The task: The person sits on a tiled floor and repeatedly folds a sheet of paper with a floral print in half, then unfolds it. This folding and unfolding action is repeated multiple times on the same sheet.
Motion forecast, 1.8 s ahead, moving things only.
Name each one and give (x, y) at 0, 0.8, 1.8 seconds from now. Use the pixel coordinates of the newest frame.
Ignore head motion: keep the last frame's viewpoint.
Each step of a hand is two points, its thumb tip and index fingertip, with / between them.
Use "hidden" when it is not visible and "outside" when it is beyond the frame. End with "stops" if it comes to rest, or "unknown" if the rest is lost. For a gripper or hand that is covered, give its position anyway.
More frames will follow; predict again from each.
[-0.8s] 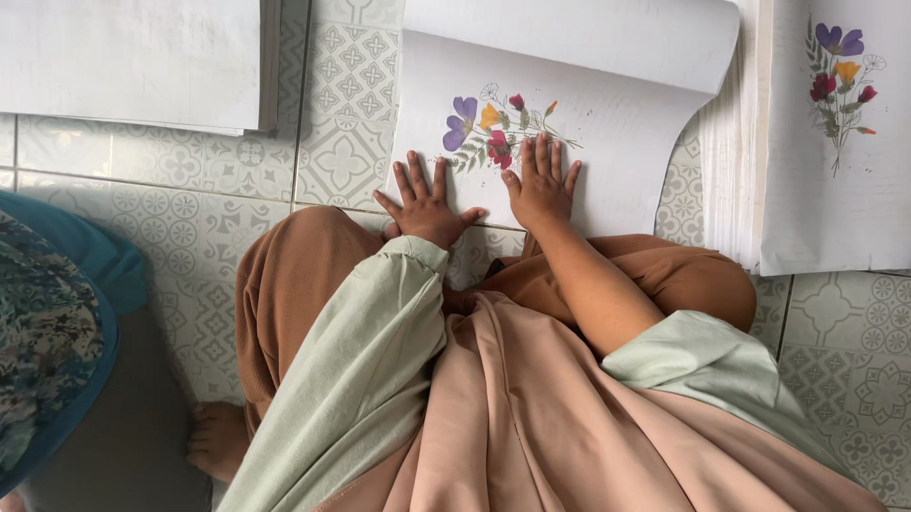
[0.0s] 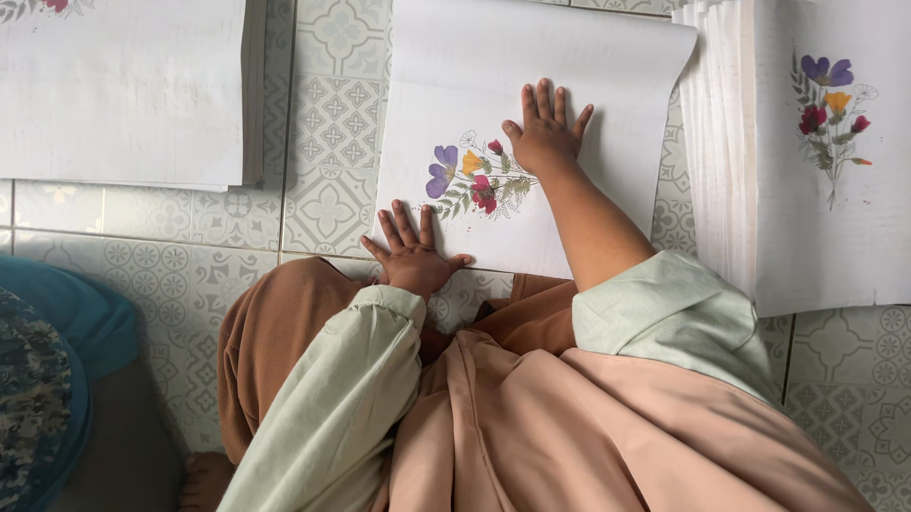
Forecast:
left hand: (473, 258)/(424, 205) (497, 101)/(501, 66) (528, 56)/(530, 21)
right hand: (506, 120)/(528, 87) (506, 129)/(527, 93) (524, 20)/(540, 1)

